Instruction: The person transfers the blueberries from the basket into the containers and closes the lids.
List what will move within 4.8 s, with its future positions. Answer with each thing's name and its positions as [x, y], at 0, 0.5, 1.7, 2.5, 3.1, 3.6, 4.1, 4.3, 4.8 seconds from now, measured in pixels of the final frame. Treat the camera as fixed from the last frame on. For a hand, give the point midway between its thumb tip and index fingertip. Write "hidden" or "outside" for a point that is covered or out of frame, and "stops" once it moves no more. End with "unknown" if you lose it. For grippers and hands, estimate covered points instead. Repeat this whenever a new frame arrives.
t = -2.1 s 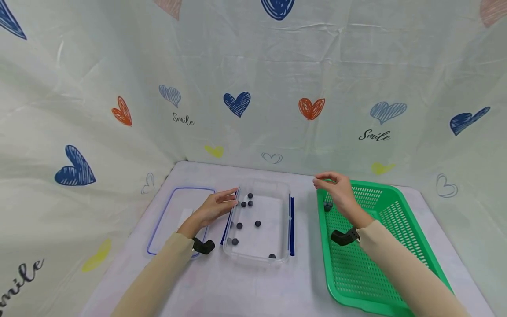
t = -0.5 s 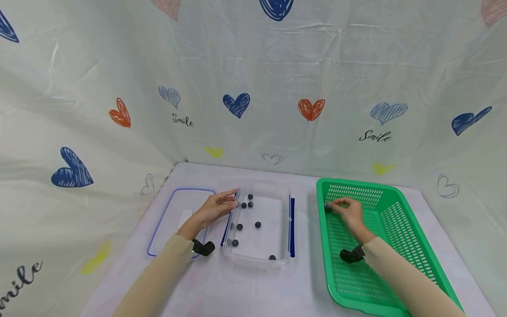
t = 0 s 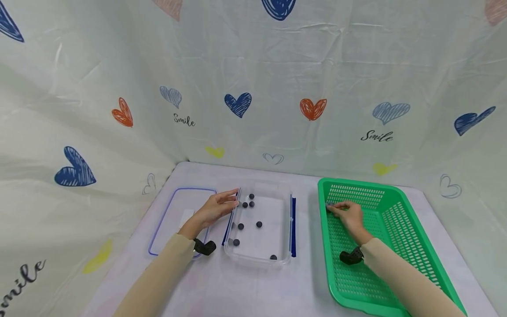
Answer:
dark blueberry: [330, 209] [330, 209] [332, 206] [336, 199] [334, 193] [325, 191] [314, 193] [308, 192] [297, 193]
right hand: [330, 208] [330, 210] [333, 207] [337, 198] [335, 191] [324, 191] [312, 193] [307, 193] [296, 194]

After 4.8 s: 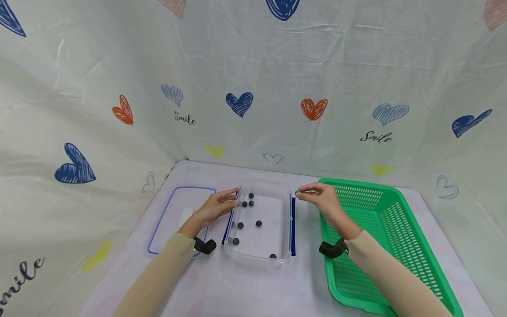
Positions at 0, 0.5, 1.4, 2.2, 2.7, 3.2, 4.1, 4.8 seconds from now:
dark blueberry: [297, 193] [286, 195] [271, 236] stops
right hand: [296, 193] [284, 197] [288, 194] [310, 187] [323, 188] [329, 193] [332, 203] [330, 205]

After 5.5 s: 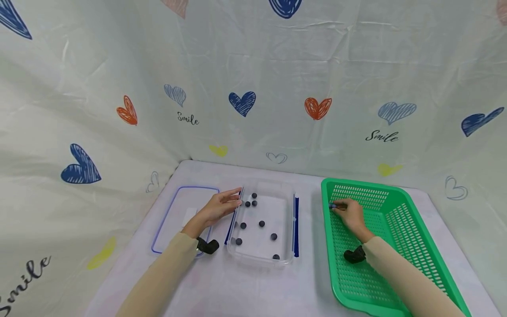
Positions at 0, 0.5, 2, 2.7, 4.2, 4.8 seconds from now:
dark blueberry: [334, 206] [334, 206] [342, 199] [341, 189] [300, 186] [288, 193]
right hand: [333, 207] [333, 207] [343, 199] [341, 191] [299, 189] [287, 195]

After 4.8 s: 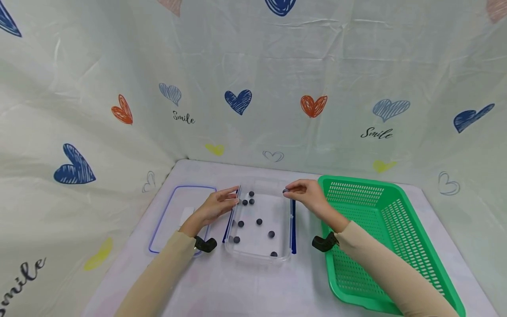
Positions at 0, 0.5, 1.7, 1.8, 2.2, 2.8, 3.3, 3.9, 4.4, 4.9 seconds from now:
dark blueberry: [284, 191] [283, 210] stops
dark blueberry: [327, 202] [327, 202] [327, 202] [327, 202] [327, 202] [327, 202] [327, 202] [329, 202] [335, 201] [337, 198]
right hand: [284, 193] [287, 190] [327, 189] [329, 189] [329, 196] [326, 202] [326, 204] [327, 204] [334, 202] [336, 199]

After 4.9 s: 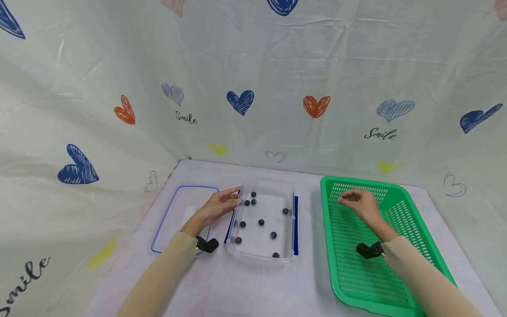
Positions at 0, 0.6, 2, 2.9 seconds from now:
dark blueberry: [340, 199] [340, 191] [288, 188] [258, 212]
right hand: [339, 200] [338, 192] [286, 188] [288, 192]

